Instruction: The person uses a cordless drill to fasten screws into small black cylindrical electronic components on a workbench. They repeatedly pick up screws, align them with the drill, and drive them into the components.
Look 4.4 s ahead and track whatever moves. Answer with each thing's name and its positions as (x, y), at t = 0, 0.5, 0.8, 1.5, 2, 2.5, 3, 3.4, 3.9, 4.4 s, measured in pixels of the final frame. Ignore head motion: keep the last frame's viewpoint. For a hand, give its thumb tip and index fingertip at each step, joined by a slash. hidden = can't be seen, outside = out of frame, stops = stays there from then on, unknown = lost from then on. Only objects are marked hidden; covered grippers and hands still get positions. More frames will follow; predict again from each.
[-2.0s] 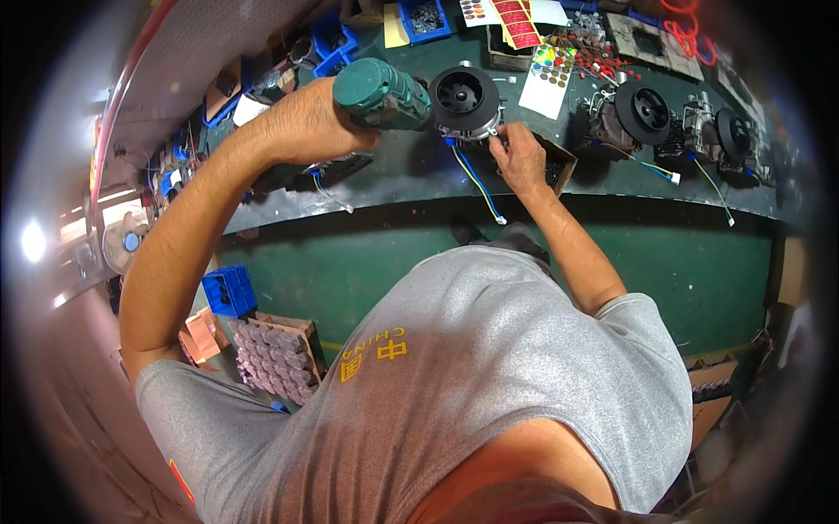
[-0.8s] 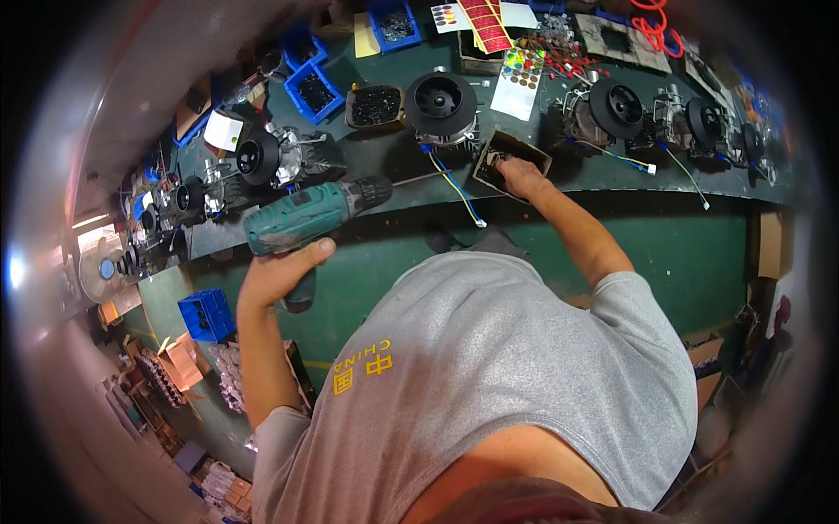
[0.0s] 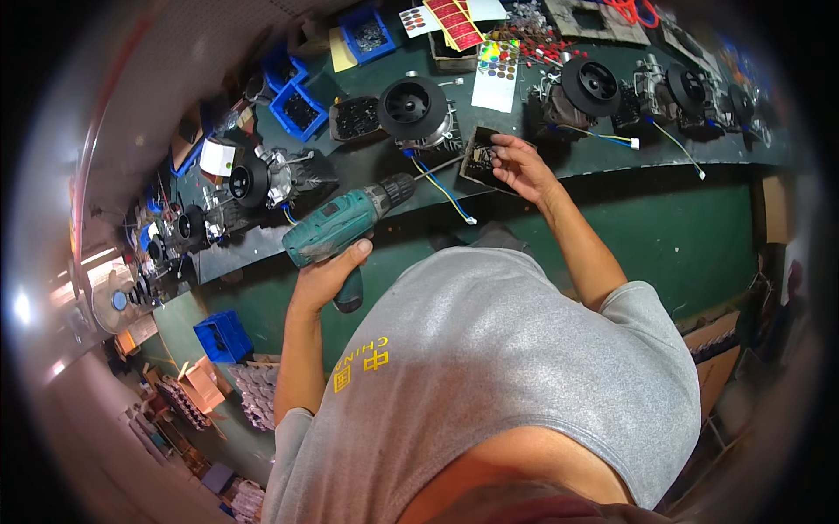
teal cordless drill: (338, 224) (344, 225) (341, 230) (341, 237) (355, 249) (353, 180) (392, 101) (389, 109) (393, 117) (318, 161)
small dark screw: (492, 145) (474, 147) (471, 144) (464, 145) (444, 142) hidden hidden hidden hidden hidden
left hand: (369, 246)/(364, 230) (380, 240)/(373, 225) (377, 246)/(371, 231) (377, 252)/(369, 235) (376, 261)/(368, 243) (370, 211)/(360, 182) (385, 140)/(393, 112) (385, 144)/(388, 117) (396, 154)/(393, 127) (363, 187)/(348, 157)
right hand: (501, 150)/(495, 141) (483, 150)/(476, 144) (479, 150)/(472, 140) (478, 141)/(471, 142) (450, 143)/(448, 141) (443, 149)/(471, 117) (416, 152)/(454, 105) (418, 152)/(455, 104) (419, 150)/(455, 104) (494, 163)/(486, 157)

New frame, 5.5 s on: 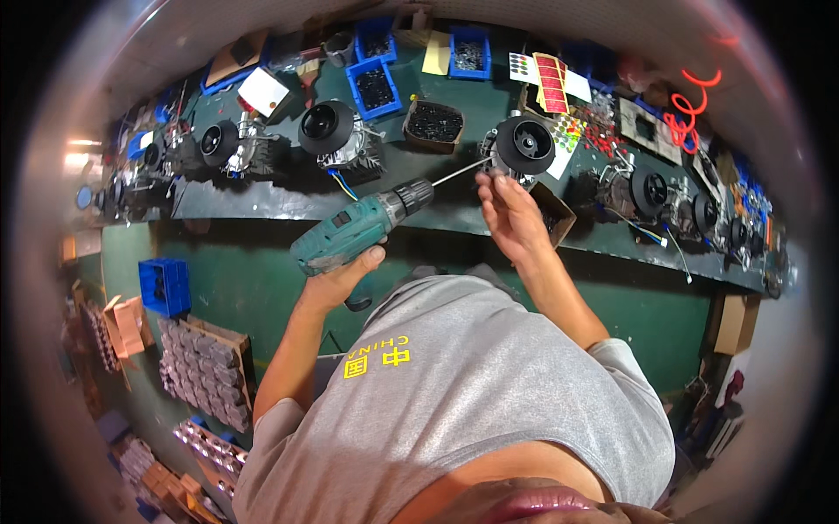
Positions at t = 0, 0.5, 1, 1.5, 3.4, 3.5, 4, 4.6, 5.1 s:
teal cordless drill: (349, 233) (318, 234) (316, 229) (368, 172) (517, 65) (521, 67) (497, 31) (486, 147) (468, 234)
small cardboard box of screws: (548, 216) (548, 216) (548, 216) (548, 216) (548, 216) (548, 216) (548, 216) (526, 216) (593, 277)
small dark screw: hidden (470, 165) (457, 165) (472, 134) hidden hidden hidden hidden hidden
left hand: (381, 255)/(378, 236) (346, 255)/(348, 237) (342, 248)/(343, 229) (389, 196)/(388, 178) (485, 97)/(487, 90) (488, 99)/(490, 90) (502, 74)/(479, 66) (512, 185)/(492, 161) (491, 262)/(486, 239)
right hand: (503, 179)/(494, 175) (478, 163)/(465, 166) (468, 163)/(459, 167) (470, 147)/(472, 140) (497, 163)/(536, 147) (497, 164)/(537, 149) (535, 215)/(550, 199) (539, 242)/(539, 240) (589, 297)/(585, 297)

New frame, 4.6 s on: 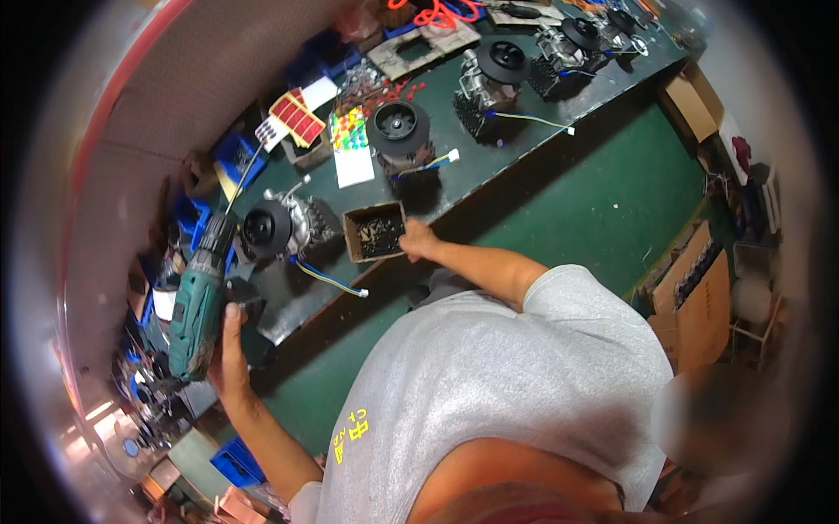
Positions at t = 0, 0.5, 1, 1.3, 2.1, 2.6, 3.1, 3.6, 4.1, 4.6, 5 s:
teal cordless drill: (198, 308) (257, 346) (258, 347) (293, 273) (333, 198) (346, 207) (324, 185) (342, 67) (361, 62) (367, 65) (369, 70)
small cardboard box of screws: (376, 232) (475, 224) (477, 169) stops
small dark screw: hidden hidden hidden hidden (460, 128) (443, 114) (451, 121) (421, 94) hidden hidden hidden
left hand: (231, 308)/(220, 298) (290, 347)/(276, 334) (301, 335)/(283, 310) (349, 253)/(325, 231) (382, 200)/(364, 195) (390, 211)/(369, 201) (372, 192)/(358, 193) (368, 94)/(354, 81) (380, 88)/(371, 75) (385, 91)/(379, 79) (389, 93)/(379, 84)
right hand: (408, 239)/(411, 234) (496, 240)/(495, 241) (498, 181)/(496, 182) (485, 175)/(481, 168) (463, 128)/(457, 124) (453, 115)/(443, 106) (452, 122)/(437, 112) (425, 116)/(405, 99) (413, 140)/(404, 121) (409, 145)/(400, 127) (407, 145)/(399, 127)

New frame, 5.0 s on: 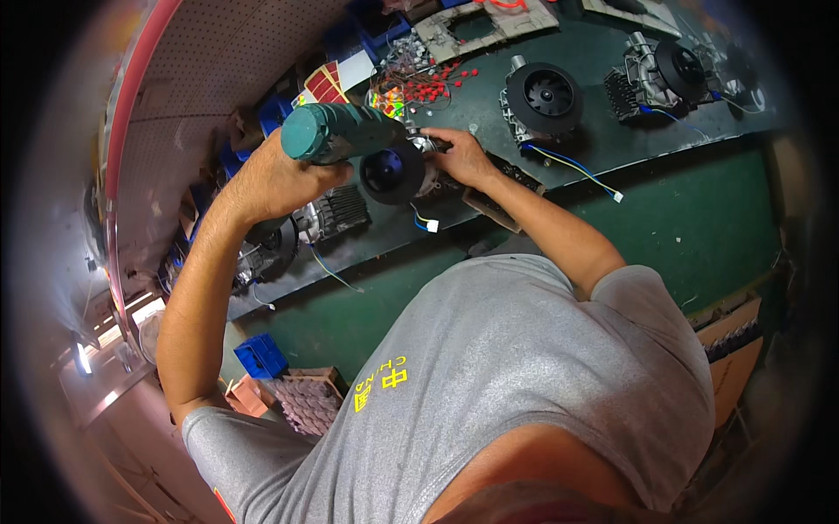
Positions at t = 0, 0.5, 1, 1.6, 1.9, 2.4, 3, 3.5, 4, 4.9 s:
teal cordless drill: (332, 134) (273, 132) (252, 266) (294, 331) (324, 325) (327, 326) (333, 315) (307, 296) (297, 215) (300, 209)
small dark screw: hidden hidden hidden (506, 175) (449, 209) (419, 224) (385, 209) (365, 229) hidden hidden
left hand: (347, 170)/(347, 145) (319, 164)/(308, 157) (299, 269)/(279, 242) (318, 331)/(310, 317) (347, 335)/(342, 318) (350, 337)/(347, 321) (352, 318)/(348, 313) (329, 309)/(321, 293) (310, 254)/(313, 214) (315, 252)/(319, 216)
right hand: (427, 156)/(422, 132) (430, 158)/(425, 133) (501, 187)/(492, 178) (505, 182)/(505, 173) (456, 213)/(459, 201) (425, 219)/(427, 211) (399, 200)/(395, 201) (432, 204)/(433, 197) (445, 187)/(454, 179) (446, 190)/(452, 183)

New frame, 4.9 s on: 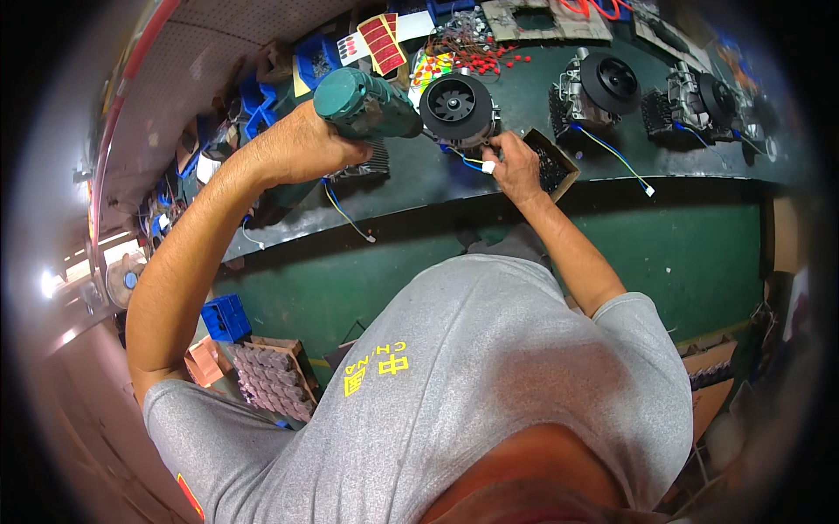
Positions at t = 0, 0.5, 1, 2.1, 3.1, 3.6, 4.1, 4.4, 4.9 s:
teal cordless drill: (362, 105) (335, 103) (280, 172) (370, 184) (359, 185) (380, 146) (401, 128) (417, 151) (421, 120)
small dark screw: hidden hidden hidden (525, 133) (504, 142) hidden hidden hidden hidden
left hand: (365, 155)/(377, 121) (354, 149)/(348, 136) (314, 202)/(303, 181) (411, 213)/(403, 196) (394, 214)/(388, 189) (402, 190)/(409, 150) (413, 171)/(419, 137) (402, 175)/(409, 147) (424, 157)/(423, 135)
right hand: (489, 151)/(496, 145) (519, 154)/(523, 150) (539, 181)/(534, 177) (538, 128)/(528, 125) (514, 137)/(507, 134) (494, 154)/(485, 140) (496, 141)/(497, 122) (475, 125)/(485, 88) (475, 126)/(484, 89)

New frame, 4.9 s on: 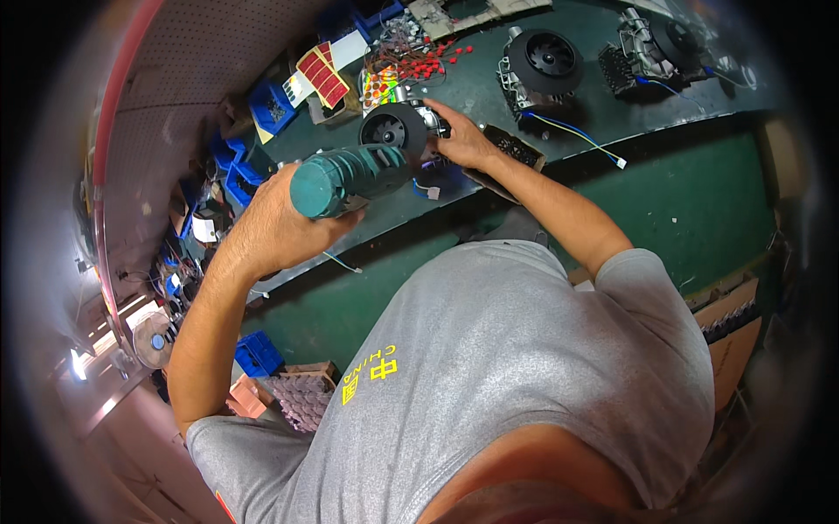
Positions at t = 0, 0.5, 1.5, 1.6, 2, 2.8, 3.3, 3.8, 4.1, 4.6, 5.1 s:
teal cordless drill: (346, 179) (353, 180) (307, 233) (306, 242) (283, 273) (290, 248) (280, 249) (272, 245) (273, 211) (279, 186) (299, 102)
small dark screw: hidden hidden hidden hidden hidden (407, 92) (399, 101) (360, 103) (305, 164) hidden hidden
left hand: (357, 215)/(354, 191) (358, 212)/(356, 192) (360, 244)/(339, 214) (359, 246)/(337, 219) (325, 267)/(313, 247) (317, 255)/(322, 238) (303, 258)/(313, 243) (297, 254)/(296, 237) (292, 228)/(288, 204) (296, 212)/(287, 186) (297, 160)/(302, 125)
right hand: (425, 141)/(427, 99) (424, 140)/(427, 100) (504, 173)/(492, 167) (501, 171)/(492, 168) (495, 162)/(495, 158) (414, 94)/(414, 78) (400, 97)/(395, 81) (359, 101)/(350, 94) (361, 106)/(363, 111) (365, 96)/(374, 102) (405, 95)/(407, 101)

